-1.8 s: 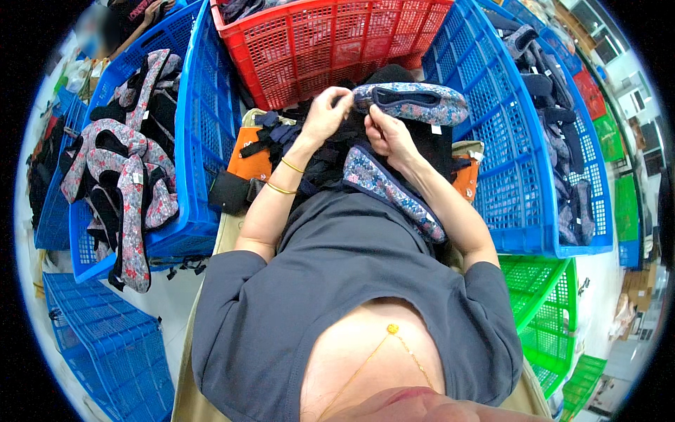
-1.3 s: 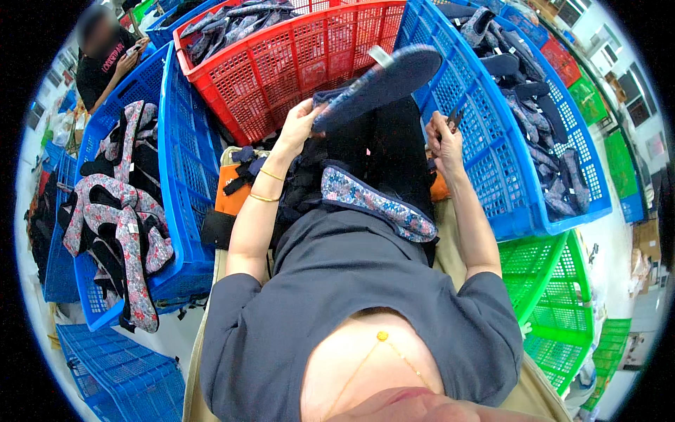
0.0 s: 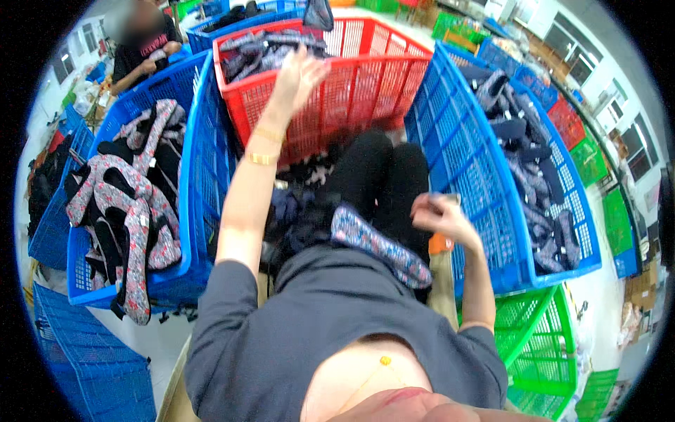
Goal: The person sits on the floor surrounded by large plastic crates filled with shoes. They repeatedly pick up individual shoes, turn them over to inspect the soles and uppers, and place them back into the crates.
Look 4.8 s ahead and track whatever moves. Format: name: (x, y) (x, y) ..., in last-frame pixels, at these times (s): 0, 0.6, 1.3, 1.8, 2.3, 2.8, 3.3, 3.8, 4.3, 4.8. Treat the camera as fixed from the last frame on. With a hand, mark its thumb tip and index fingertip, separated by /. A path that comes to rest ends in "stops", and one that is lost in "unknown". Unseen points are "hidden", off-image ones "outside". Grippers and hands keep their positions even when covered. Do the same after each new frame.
blue floral slipper with navy sole: (380, 247) (405, 190) (381, 169) (395, 170) stops
small dark thread snips: (447, 199) (433, 194) (414, 153) (358, 181) (355, 180) (353, 171) hidden hidden hidden (468, 172)
left hand: (302, 48)/(300, 53) (325, 144)/(333, 142) (347, 169)/(352, 169) (348, 156)/(346, 154) (346, 157)/(342, 154) (345, 157)/(341, 154) (333, 210)/(345, 197) (192, 417)/outside (168, 316)/(197, 333) (380, 187)/(394, 162)
right hand: (417, 219)/(417, 205) (420, 206)/(418, 191) (406, 161)/(409, 152) (363, 177)/(349, 189) (362, 172)/(345, 182) (359, 160)/(346, 171) (505, 283)/(476, 274) outside (552, 415)/outside (453, 166)/(450, 162)

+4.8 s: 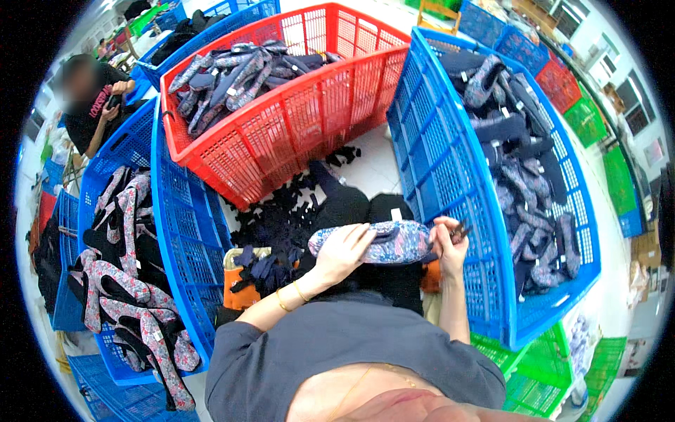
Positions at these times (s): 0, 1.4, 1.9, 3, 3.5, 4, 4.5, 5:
blue floral slipper with navy sole: (377, 243) (354, 162) (256, 48) hidden hidden hidden hidden hidden
blue floral slipper with navy sole: hidden hidden (480, 84) (463, 107) stops
small dark thread snips: (458, 232) (384, 125) hidden (481, 131) (460, 119) (470, 137) (468, 134) (465, 134)
left hand: (362, 254)/(374, 231) (342, 167)/(358, 166) (278, 57)/(273, 56) (440, 132)/(438, 107) (441, 129)/(434, 110) (437, 125)/(435, 120) (435, 128)/(437, 122) (432, 130)/(434, 125)
right hand: (441, 226)/(437, 221) (381, 133)/(385, 128) (488, 41)/(487, 45) (476, 133)/(468, 114) (462, 122)/(459, 118) (473, 129)/(461, 142) (466, 122)/(461, 143) (461, 122)/(460, 141)

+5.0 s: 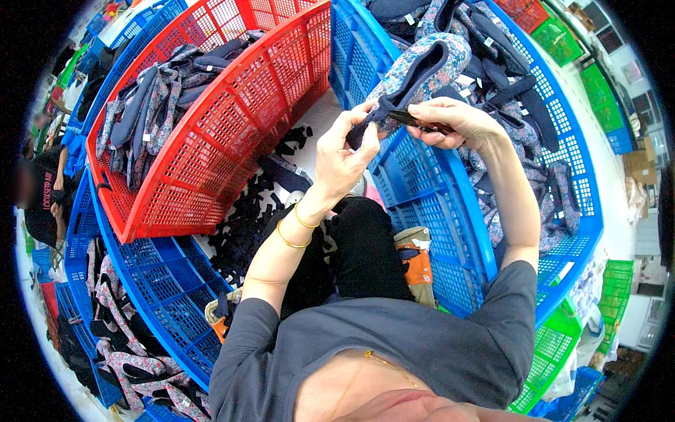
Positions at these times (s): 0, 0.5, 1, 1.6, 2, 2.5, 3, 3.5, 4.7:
blue floral slipper with navy sole: (417, 78) (415, 77) (417, 77) (418, 73) (417, 76) (413, 82) (396, 66) (343, 103) (185, 30)
small dark thread snips: (422, 123) (422, 124) (413, 130) (404, 123) (414, 129) (451, 91) (442, 71) (412, 85) hidden
left hand: (371, 129)/(373, 120) (371, 129)/(372, 121) (377, 133)/(377, 122) (382, 141)/(379, 127) (379, 143)/(378, 132) (385, 133)/(374, 107) (361, 126)/(371, 116) (338, 113)/(353, 101) (181, 38)/(198, 30)
right hand: (412, 109)/(417, 134) (413, 107)/(420, 134) (411, 112)/(406, 144) (403, 108)/(400, 137) (415, 119)/(413, 144) (459, 84)/(440, 101) (402, 81)/(403, 65) (386, 90)/(393, 69) (470, 68)/(471, 67)

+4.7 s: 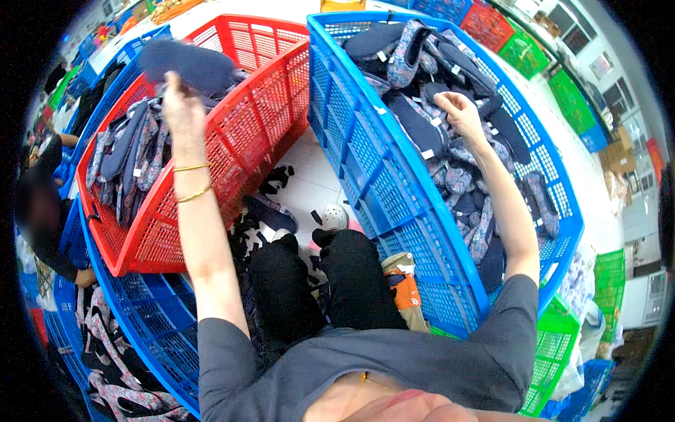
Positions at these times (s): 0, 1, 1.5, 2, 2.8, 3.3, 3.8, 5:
blue floral slipper with navy sole: (419, 127) (442, 112) (383, 128) (379, 127) (389, 126) (390, 125) (389, 124) (395, 132)
small dark thread snips: hidden hidden hidden hidden (387, 191) (383, 183) (382, 180) (399, 212)
left hand: (184, 73)/(200, 67) (339, 186)/(345, 178) (332, 157)/(321, 128) (349, 164)/(339, 151) (357, 177)/(357, 173) (358, 179)/(358, 174) (360, 183)/(361, 181) (365, 182)/(354, 155)
right hand: (442, 101)/(443, 99) (453, 132)/(461, 128) (454, 129)/(450, 118) (435, 110)/(431, 97) (394, 176)/(379, 202) (391, 167)/(376, 196) (385, 163)/(376, 189) (387, 205)/(380, 196)

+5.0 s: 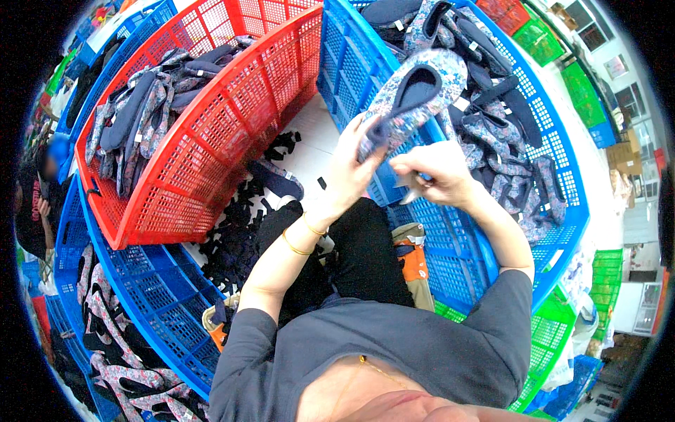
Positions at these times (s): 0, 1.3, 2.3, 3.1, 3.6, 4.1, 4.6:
blue floral slipper with navy sole: (413, 98) (388, 94) (395, 99) stops
small dark thread snips: (419, 179) (365, 121) (370, 129) (370, 132) (408, 121) (398, 131) (398, 132)
left hand: (382, 147)/(371, 118) (358, 139)/(363, 121) (367, 146)/(368, 124) (373, 149)/(369, 124) (365, 140)/(364, 121) (361, 141)/(360, 119) (359, 142)/(363, 122)
right hand: (406, 171)/(400, 161) (368, 132)/(373, 109) (370, 143)/(376, 124) (374, 143)/(378, 128) (388, 130)/(391, 93) (382, 135)/(381, 106) (381, 137)/(383, 111)

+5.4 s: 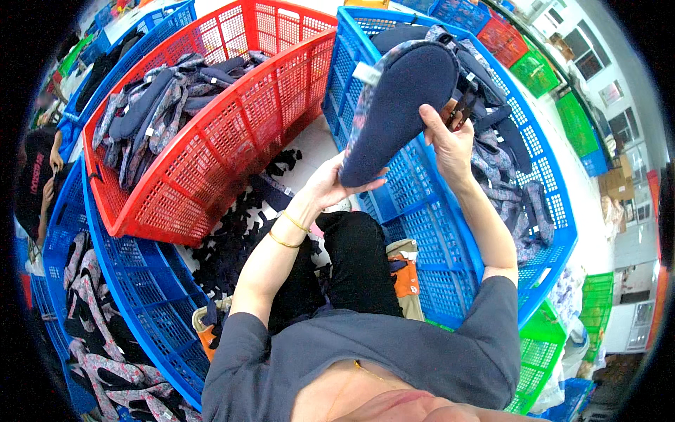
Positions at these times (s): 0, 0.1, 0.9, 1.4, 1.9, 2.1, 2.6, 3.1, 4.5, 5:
blue floral slipper with navy sole: (399, 108) (397, 110) (366, 151) (366, 146) (275, 62) (240, 36) hidden hidden hidden hidden
blue floral slipper with navy sole: hidden hidden hidden hidden (436, 133) (443, 127) (385, 118) (392, 127) (404, 123) (406, 121)
small dark thread snips: (460, 111) (457, 115) (409, 118) hidden hidden hidden (418, 140) (430, 135) (396, 165) (393, 170)
left hand: (348, 145)/(367, 144) (342, 139)/(352, 131) (356, 151)/(371, 152) (350, 144)/(357, 142) (321, 113)/(308, 98) (345, 143)/(341, 129) (361, 158)/(344, 126) (352, 150)/(350, 147) (373, 176)/(372, 169) (377, 178)/(373, 171)
right hand: (423, 108)/(435, 119) (417, 113)/(432, 124) (401, 124)/(408, 112) (426, 109)/(424, 108) (429, 147)/(442, 143) (436, 136)/(442, 132) (427, 130)/(411, 111) (417, 147)/(419, 124) (392, 152)/(394, 178) (391, 161)/(395, 182)

